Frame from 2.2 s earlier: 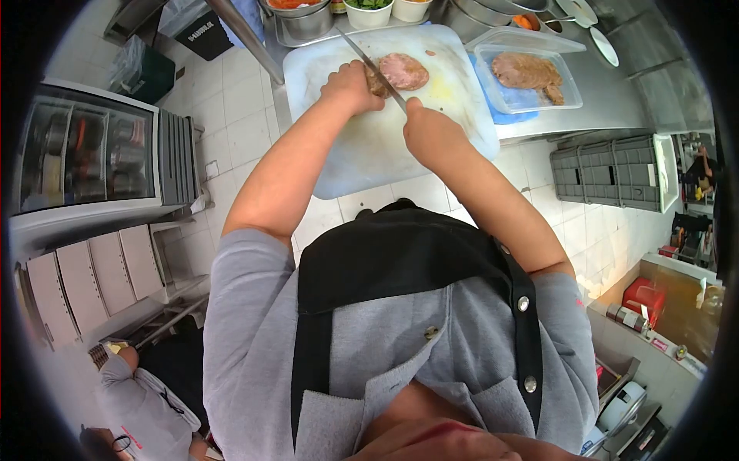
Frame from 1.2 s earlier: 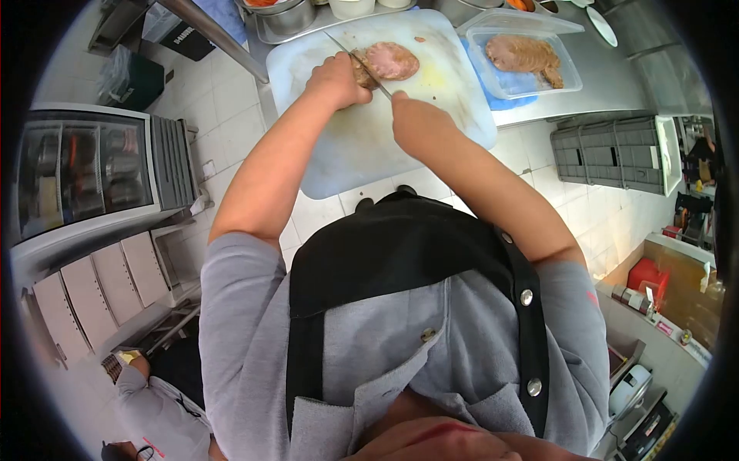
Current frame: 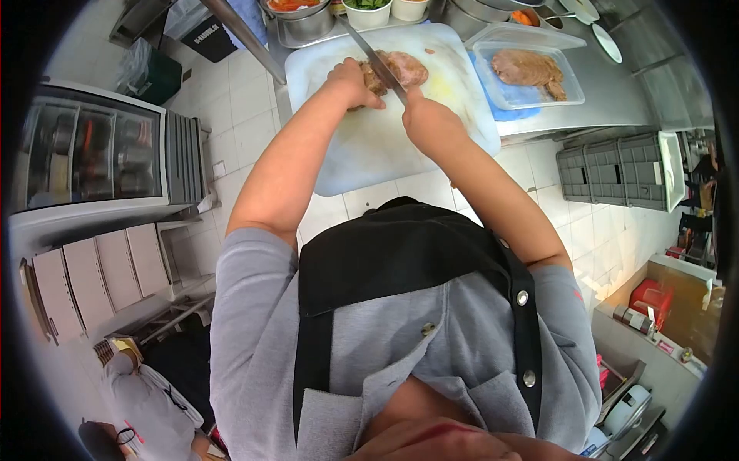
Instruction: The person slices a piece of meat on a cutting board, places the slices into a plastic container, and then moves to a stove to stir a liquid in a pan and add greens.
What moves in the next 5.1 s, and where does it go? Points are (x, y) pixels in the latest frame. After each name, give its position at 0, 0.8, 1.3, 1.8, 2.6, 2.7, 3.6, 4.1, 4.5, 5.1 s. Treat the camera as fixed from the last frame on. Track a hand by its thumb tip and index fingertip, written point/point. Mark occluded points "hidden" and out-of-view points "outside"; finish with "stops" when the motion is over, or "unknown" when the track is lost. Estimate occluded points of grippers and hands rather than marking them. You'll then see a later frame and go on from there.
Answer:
long knife with yellow handle: (389, 77) (387, 84) (385, 83) (372, 71) (376, 73) (373, 72) (394, 90) (432, 66) (441, 74) (432, 64)
piece of cooked meat: (395, 71) (395, 71) (396, 71) (396, 70) (395, 71) (393, 70) (394, 71) (384, 72) stops
right hand: (411, 115)/(416, 110) (411, 121)/(418, 118) (410, 119)/(417, 116) (400, 102)/(400, 99) (402, 108)/(400, 105) (400, 108)/(398, 103) (419, 127)/(422, 122) (460, 97)/(464, 91) (471, 101)/(476, 95) (466, 93)/(468, 85)

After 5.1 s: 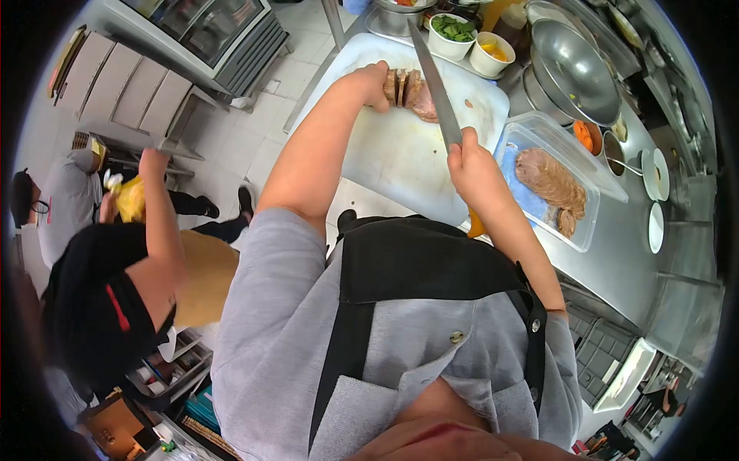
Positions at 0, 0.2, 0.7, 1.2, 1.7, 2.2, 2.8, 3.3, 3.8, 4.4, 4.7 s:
long knife with yellow handle: (442, 104) (427, 104) (398, 98) (392, 94) (390, 97) (391, 97) (391, 107) (392, 114) (394, 113) (393, 108) (388, 104)
right hand: (454, 148)/(464, 144) (438, 145)/(448, 139) (400, 140)/(411, 137) (390, 137)/(401, 136) (389, 138)/(399, 136) (389, 138)/(400, 137) (390, 153)/(400, 151) (393, 157)/(401, 158) (395, 149)/(402, 146) (390, 154)/(398, 151) (387, 151)/(396, 148)

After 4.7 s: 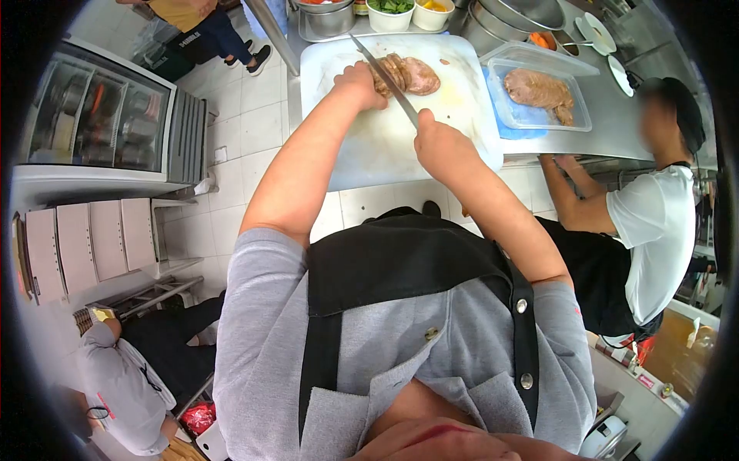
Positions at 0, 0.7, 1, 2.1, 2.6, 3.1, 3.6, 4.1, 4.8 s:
long knife with yellow handle: (400, 96) (383, 79) (394, 98) (410, 100) (399, 103) (399, 101) (386, 87) (371, 69) (393, 110)
right hand: (426, 138)/(430, 131) (405, 108)/(403, 103) (412, 125)/(414, 119) (427, 141)/(432, 136) (423, 145)/(425, 139) (422, 139)/(422, 135) (403, 115)/(403, 112) (397, 111)/(397, 106) (417, 139)/(416, 134)

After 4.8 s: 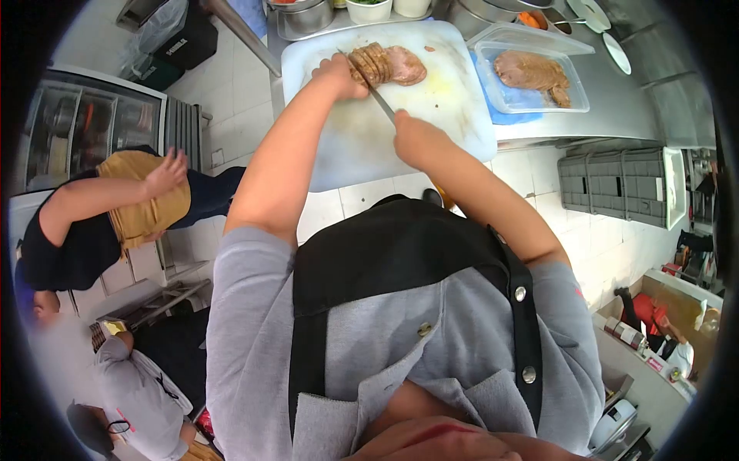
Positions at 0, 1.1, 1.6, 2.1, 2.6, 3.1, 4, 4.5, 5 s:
long knife with yellow handle: (381, 101) (392, 145) stops
piece of cooked meat: (386, 66) (386, 65) (381, 66) (370, 55) (432, 52) (511, 60) (509, 69) (524, 70) (513, 66)
left hand: (367, 96)/(339, 65) (370, 95)/(348, 45) (371, 91)/(354, 42) (367, 88)/(354, 39) (413, 58)/(410, 24) (496, 77)/(500, 46) (498, 88)/(496, 49) (513, 89)/(509, 47) (504, 100)/(507, 64)
right hand: (404, 133)/(403, 127) (425, 111)/(433, 92) (397, 49)/(408, 49) (362, 69)/(387, 41) (431, 59)/(455, 31) (502, 65)/(525, 52) (578, 85)/(574, 85) (581, 81)/(585, 78) (541, 88)/(537, 86)

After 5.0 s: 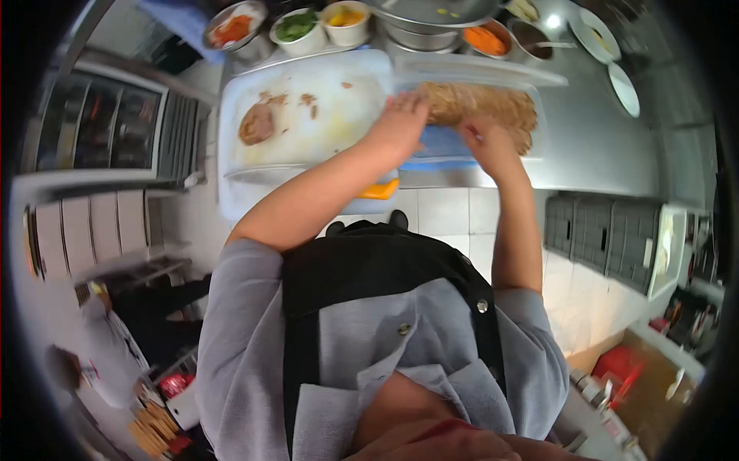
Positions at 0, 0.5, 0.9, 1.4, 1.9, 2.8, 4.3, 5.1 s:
blue towel: (179, 21) (179, 21) (179, 21) (179, 21) outside outside stops
left hand: (420, 144)/(427, 101) (312, 162)/(312, 153) (152, 191)/(155, 200) (140, 171)/(130, 153) (129, 53)/(144, 40) (197, 10)/(206, 6) outside outside
right hand: (466, 131)/(465, 128) (351, 159)/(354, 159) (143, 188)/(140, 184) (129, 81)/(123, 61) (118, 69)/(123, 58) (226, 10)/(231, 14) outside outside

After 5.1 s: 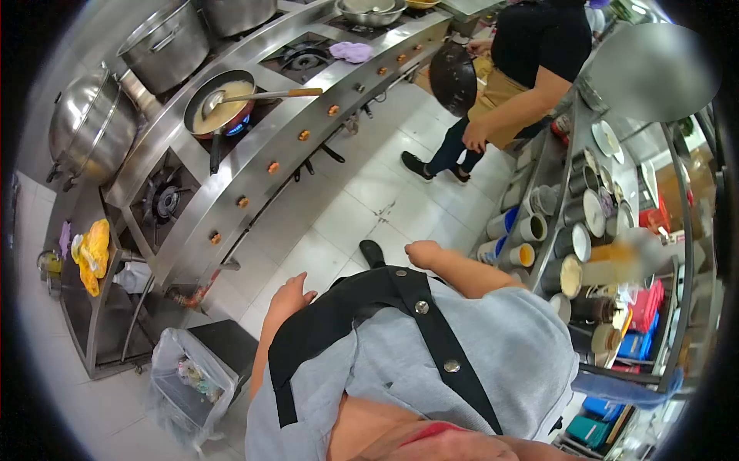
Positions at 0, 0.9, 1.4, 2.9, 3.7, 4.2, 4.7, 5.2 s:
metal ladle with wooden handle: (260, 96) (260, 96) (260, 96) (260, 96) (256, 77) (260, 76) (254, 82) (256, 74)
left hand: (313, 294)/(303, 274) (330, 340)/(324, 325) (335, 350)/(324, 344) (310, 260)/(294, 249) (224, 153)/(221, 161) (238, 143)/(234, 151) stops
right hand: (414, 257)/(413, 255) (415, 289)/(414, 286) (412, 293)/(411, 290) (332, 169)/(330, 167) (295, 82)/(283, 72) (289, 69)/(282, 70) (274, 64)/(272, 74) (279, 55)/(264, 68)

